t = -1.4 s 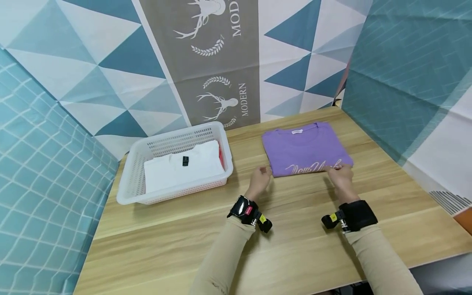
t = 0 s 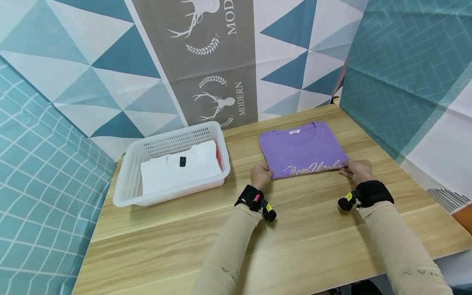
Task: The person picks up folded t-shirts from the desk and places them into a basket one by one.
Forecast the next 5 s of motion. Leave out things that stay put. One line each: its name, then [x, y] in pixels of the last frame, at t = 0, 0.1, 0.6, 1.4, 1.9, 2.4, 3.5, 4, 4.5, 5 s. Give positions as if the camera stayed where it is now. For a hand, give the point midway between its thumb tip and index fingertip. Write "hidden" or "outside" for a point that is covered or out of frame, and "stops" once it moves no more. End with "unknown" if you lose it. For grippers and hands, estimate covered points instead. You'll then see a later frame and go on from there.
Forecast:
folded purple t-shirt: [302, 149] [302, 152] [304, 165] [307, 174] [305, 182] [299, 199] [290, 209] [261, 229] stops
left hand: [269, 173] [268, 178] [270, 197] [268, 190] [263, 200] [254, 216] [238, 202] [212, 220] [215, 214] [214, 218]
right hand: [341, 164] [342, 167] [346, 183] [348, 183] [345, 192] [343, 204] [318, 189] [288, 205] [282, 197] [281, 202]

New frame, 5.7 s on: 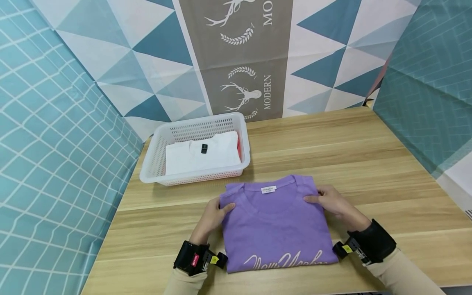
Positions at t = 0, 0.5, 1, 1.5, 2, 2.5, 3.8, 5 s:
folded purple t-shirt: [277, 222] [276, 220] [277, 213] [276, 206] [269, 202] [256, 195] [194, 144] [190, 148]
left hand: [229, 203] [228, 204] [227, 204] [223, 201] [215, 199] [200, 192] [132, 134] [142, 143]
right hand: [302, 199] [306, 199] [312, 196] [316, 193] [311, 185] [299, 176] [239, 119] [223, 133]

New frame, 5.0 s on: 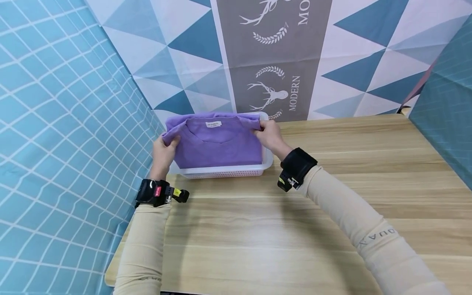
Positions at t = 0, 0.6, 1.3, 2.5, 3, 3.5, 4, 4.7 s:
folded purple t-shirt: [217, 143] [219, 144] [225, 146] stops
left hand: [171, 136] [178, 139] [183, 153] [176, 162] [206, 161] [207, 162] [213, 158] unknown
right hand: [250, 131] [249, 136] [250, 148] [252, 155] [225, 163] [227, 164] [241, 162] unknown

